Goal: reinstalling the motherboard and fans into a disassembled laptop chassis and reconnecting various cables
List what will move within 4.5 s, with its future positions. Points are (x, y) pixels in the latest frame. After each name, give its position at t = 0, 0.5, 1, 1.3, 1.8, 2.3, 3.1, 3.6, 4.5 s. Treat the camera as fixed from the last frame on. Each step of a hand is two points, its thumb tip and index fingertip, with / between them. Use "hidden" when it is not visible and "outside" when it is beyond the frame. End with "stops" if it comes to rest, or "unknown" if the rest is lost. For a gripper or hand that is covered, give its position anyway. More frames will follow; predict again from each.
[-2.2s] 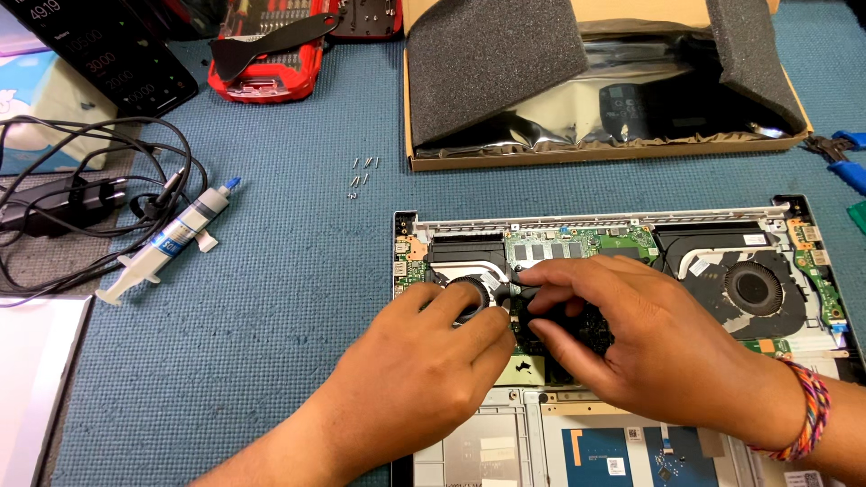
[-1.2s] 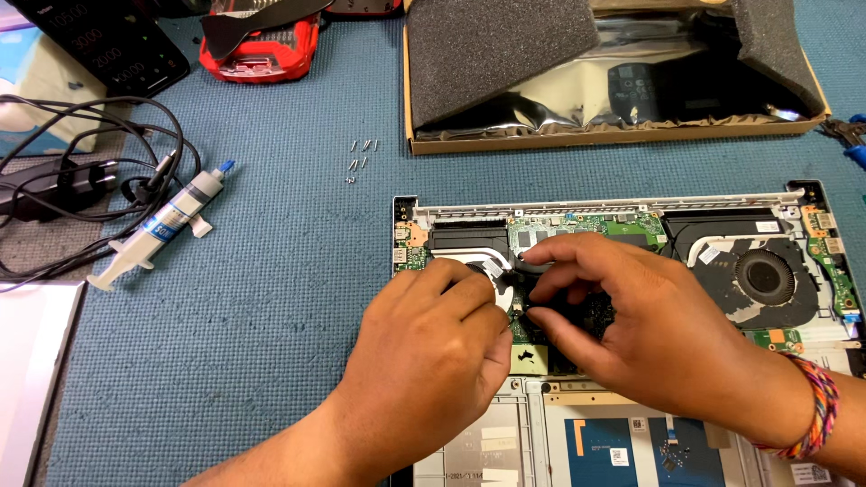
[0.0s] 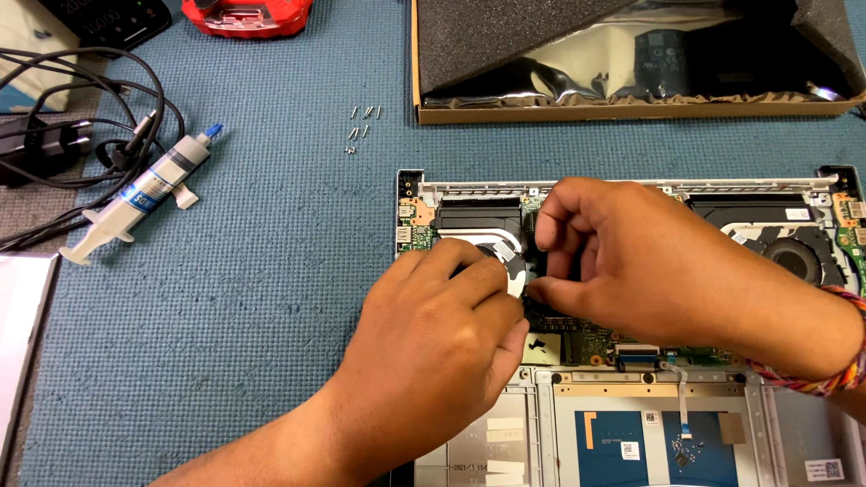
red and black screwdriver: hidden hidden hidden hidden outside outside outside outside (768, 335)
left hand: (520, 313)/(499, 324) (519, 311)/(501, 319) (515, 318)/(502, 313) (514, 325)/(520, 307) (542, 324)/(541, 290) (503, 296)/(502, 272) (383, 223)/(406, 204) (815, 370)/outside (676, 340)/(693, 333)
right hand: (534, 293)/(544, 261) (541, 300)/(549, 286) (534, 304)/(550, 301) (679, 234)/(700, 173) outside outside outside outside/(822, 295) (770, 359)/(776, 315)

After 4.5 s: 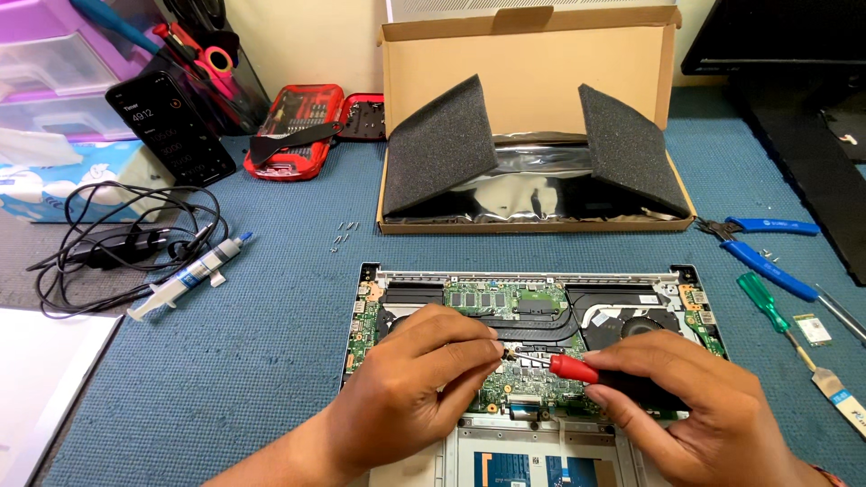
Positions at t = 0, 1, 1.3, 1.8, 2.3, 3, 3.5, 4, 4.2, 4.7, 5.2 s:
red and black screwdriver: (572, 368) (569, 368) (569, 367) (572, 370) (568, 386) (554, 382) (567, 380) (579, 386) (581, 390) (690, 324) (560, 250)
left hand: (493, 361)/(498, 354) (494, 364)/(498, 354) (498, 365)/(500, 350) (497, 366)/(501, 338) (490, 361)/(495, 361) (447, 318)/(455, 320) (444, 321)/(450, 320) (457, 338)/(464, 339) (457, 347)/(468, 342) (386, 269)/(399, 250) (351, 233)/(398, 237)
right hand: (590, 393)/(587, 358) (590, 396)/(587, 359) (588, 392)/(589, 356) (585, 389)/(590, 361) (620, 394)/(588, 383) (582, 425)/(551, 361) (592, 423)/(563, 358) (612, 421)/(575, 366) (615, 424)/(577, 372) (743, 352)/(752, 286) (592, 237)/(637, 123)

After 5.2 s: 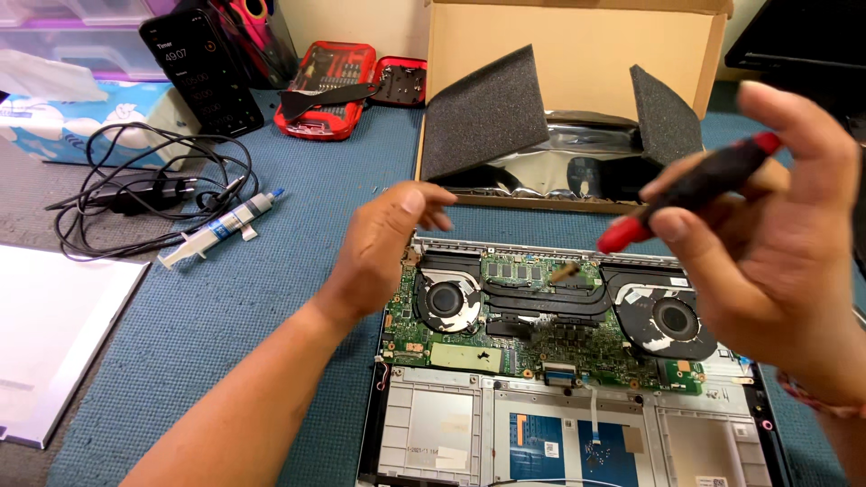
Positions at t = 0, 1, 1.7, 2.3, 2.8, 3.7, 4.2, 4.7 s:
red and black screwdriver: (628, 231) (514, 190) (512, 170) (508, 182) (507, 181) (504, 183) (500, 184) (498, 179)
left hand: (416, 199)/(455, 208) (450, 267)/(497, 220) (513, 204)/(509, 171) (499, 209)/(512, 171) (509, 212)/(516, 172) (515, 218)/(508, 187) (516, 220)/(502, 182) (506, 209)/(499, 181)
right hand: (663, 221)/(733, 111) (519, 179)/(535, 96) (523, 148)/(520, 100) (515, 167)/(514, 113) (514, 168)/(519, 114) (496, 188)/(509, 132) stops

